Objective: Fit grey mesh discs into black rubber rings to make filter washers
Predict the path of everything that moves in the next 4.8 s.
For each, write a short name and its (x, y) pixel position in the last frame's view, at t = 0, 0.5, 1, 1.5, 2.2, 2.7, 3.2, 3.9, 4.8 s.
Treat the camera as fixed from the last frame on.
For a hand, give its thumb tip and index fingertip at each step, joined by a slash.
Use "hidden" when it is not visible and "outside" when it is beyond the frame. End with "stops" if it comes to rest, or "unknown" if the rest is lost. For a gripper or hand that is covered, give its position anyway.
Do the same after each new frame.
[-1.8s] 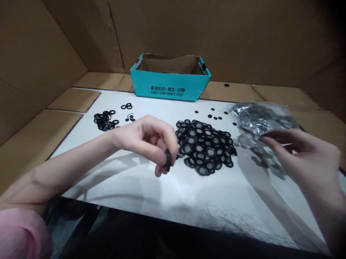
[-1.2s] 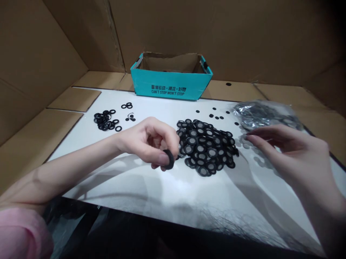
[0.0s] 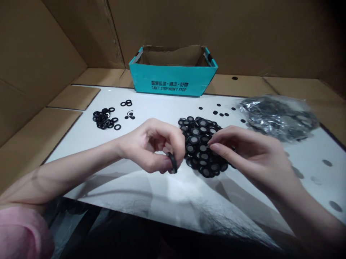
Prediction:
black rubber ring: (172, 163) (172, 165) (177, 159) (195, 158) (205, 154) (204, 163) (204, 167) (201, 168) (199, 169)
grey mesh disc: (209, 145) (207, 147) (207, 149) (206, 159) (206, 156) (206, 161) (205, 165) (203, 166) hidden
left hand: (181, 174)/(172, 168) (175, 178)/(172, 171) (182, 171)/(180, 163) (196, 164)/(189, 153) (208, 159)/(200, 157) (209, 167)/(197, 167) (209, 170)/(200, 168) (207, 170)/(194, 170) (203, 179)/(189, 174)
right hand: (209, 143)/(210, 147) (208, 145)/(208, 148) (207, 147)/(208, 150) (205, 157)/(210, 153) (202, 156)/(205, 169) (208, 162)/(206, 176) (203, 164)/(210, 180) (205, 167)/(207, 183) (200, 165)/(205, 181)

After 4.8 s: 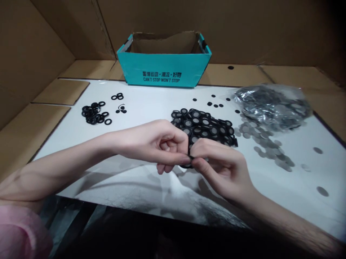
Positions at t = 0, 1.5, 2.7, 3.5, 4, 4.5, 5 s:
black rubber ring: (188, 160) (186, 156) (188, 151) (186, 155) (188, 151) (189, 151) (193, 150)
left hand: (192, 170)/(178, 166) (189, 164)/(180, 158) (193, 153)/(184, 153) (184, 160)/(178, 160) (191, 154)/(184, 154) (195, 157)/(186, 153) (197, 162)/(190, 153)
right hand: (189, 156)/(194, 172) (190, 153)/(194, 167) (194, 150)/(197, 164) (188, 158)/(191, 167) (192, 151)/(194, 160) (195, 150)/(194, 160) (195, 144)/(188, 152)

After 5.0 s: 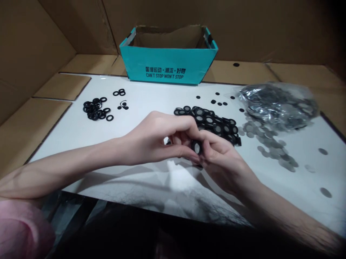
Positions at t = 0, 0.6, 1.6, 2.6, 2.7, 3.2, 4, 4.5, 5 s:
left hand: (201, 159)/(194, 150) (190, 148)/(189, 149) (201, 156)/(194, 150) (196, 157)/(195, 151) (196, 154)/(195, 151) (201, 162)/(198, 149) (201, 139)/(176, 152) (197, 145)/(178, 154) (191, 145)/(187, 151)
right hand: (199, 141)/(191, 150) (196, 145)/(194, 151) (195, 146)/(195, 157) (194, 146)/(188, 147) (194, 146)/(188, 147) (194, 146)/(186, 148) (190, 146)/(194, 153) (194, 145)/(196, 152) (197, 147)/(197, 148)

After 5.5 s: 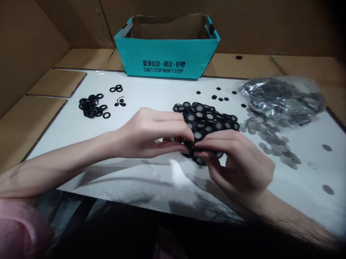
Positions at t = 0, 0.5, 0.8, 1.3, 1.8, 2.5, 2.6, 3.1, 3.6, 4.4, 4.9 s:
black rubber ring: (192, 149) (194, 149) (196, 153) (213, 124) (234, 93) (234, 93) (234, 93) (244, 85) hidden hidden hidden
grey mesh disc: (195, 146) (194, 149) (196, 152) (213, 124) (234, 93) (234, 93) (234, 93) (244, 85) hidden hidden hidden
black rubber ring: hidden hidden hidden hidden hidden hidden hidden (98, 92) (98, 92) (100, 86) (107, 71)
left hand: (188, 147)/(189, 149) (185, 146)/(182, 152) (183, 151)/(184, 158) (123, 87)/(121, 87) (100, 104)/(98, 100) (103, 94)/(104, 95) (104, 95)/(105, 95) (104, 98)/(102, 95) (103, 97)/(103, 93) (108, 93)/(103, 89) (116, 83)/(109, 77)
right hand: (200, 147)/(197, 152) (200, 148)/(199, 151) (205, 149)/(199, 153) (214, 124)/(212, 123) (302, 119)/(294, 104) (245, 106)/(243, 101) (235, 103)/(231, 98) (241, 97)/(230, 96) (230, 126)/(224, 117) (264, 127)/(261, 119) unknown

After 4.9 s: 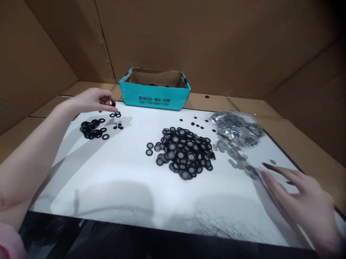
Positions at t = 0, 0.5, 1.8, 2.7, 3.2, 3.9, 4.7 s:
black rubber ring: (113, 104) (118, 107) (150, 136) (156, 145) (158, 151) (148, 145) (155, 137)
grey mesh disc: hidden hidden (234, 146) (225, 150) hidden hidden (175, 135)
small black rubber plug: hidden hidden hidden hidden (159, 141) (206, 117) (189, 107)
left hand: (119, 112)/(113, 107) (122, 116)/(119, 110) (149, 139)/(155, 140) (154, 142)/(154, 140) (156, 151)/(154, 149) (152, 141)/(151, 140) (158, 139)/(152, 140)

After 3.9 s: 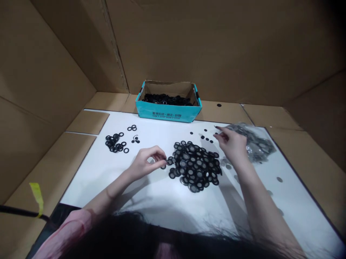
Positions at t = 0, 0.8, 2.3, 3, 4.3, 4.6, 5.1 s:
black rubber ring: (163, 165) (169, 158) (174, 168) (175, 168) (174, 164) (174, 165) (171, 168)
grey mesh disc: hidden (186, 156) (175, 169) (176, 168) (175, 164) (175, 165) (172, 168)
small black rubber plug: (216, 134) (199, 131) stops
left hand: (167, 162)/(165, 160) (172, 161)/(166, 159) (174, 167)/(170, 169) (176, 168)/(171, 170) (175, 165)/(170, 166) (176, 167)/(170, 168) (174, 171)/(168, 170)
right hand: (215, 135)/(213, 132) (186, 152)/(186, 153) (174, 168)/(177, 177) (175, 167)/(178, 175) (174, 166)/(177, 175) (176, 165)/(177, 176) (173, 168)/(175, 177)

